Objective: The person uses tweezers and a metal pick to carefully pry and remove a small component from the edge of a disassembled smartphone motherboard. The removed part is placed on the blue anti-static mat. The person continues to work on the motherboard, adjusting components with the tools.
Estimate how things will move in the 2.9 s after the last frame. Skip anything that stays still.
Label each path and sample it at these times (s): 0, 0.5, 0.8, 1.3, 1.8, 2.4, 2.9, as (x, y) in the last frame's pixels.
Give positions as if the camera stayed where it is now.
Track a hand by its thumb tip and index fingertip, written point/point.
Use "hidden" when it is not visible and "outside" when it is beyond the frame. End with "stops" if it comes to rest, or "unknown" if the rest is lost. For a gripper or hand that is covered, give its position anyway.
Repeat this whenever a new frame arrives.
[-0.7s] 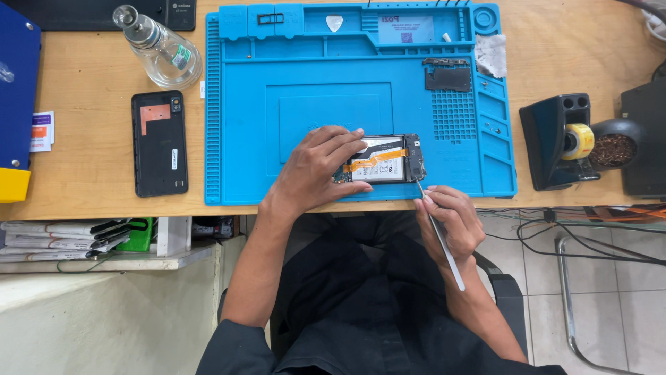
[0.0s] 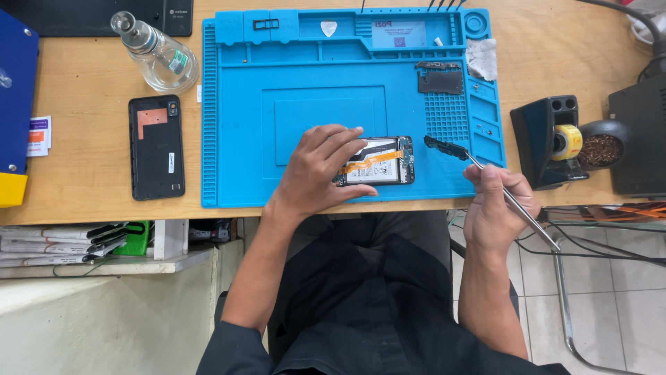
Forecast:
metal tweezers: (514, 203) (518, 210) (519, 217) (515, 217) (493, 214) (447, 222) (370, 211)
small black phone speaker module: (447, 148) (450, 134) (452, 123) (446, 111) (450, 113) (441, 113) (441, 113)
left hand: (375, 192)/(367, 144) (466, 160)/(472, 152) (459, 126)/(474, 104) (435, 117)/(439, 114) (440, 117)/(448, 111) (340, 197)/(328, 136) (335, 199)/(316, 136)
right hand: (487, 167)/(487, 178) (496, 183)/(496, 188) (508, 192)/(502, 184) (510, 192)/(492, 184) (468, 188)/(472, 180) (422, 196)/(428, 189) (346, 185)/(347, 175)

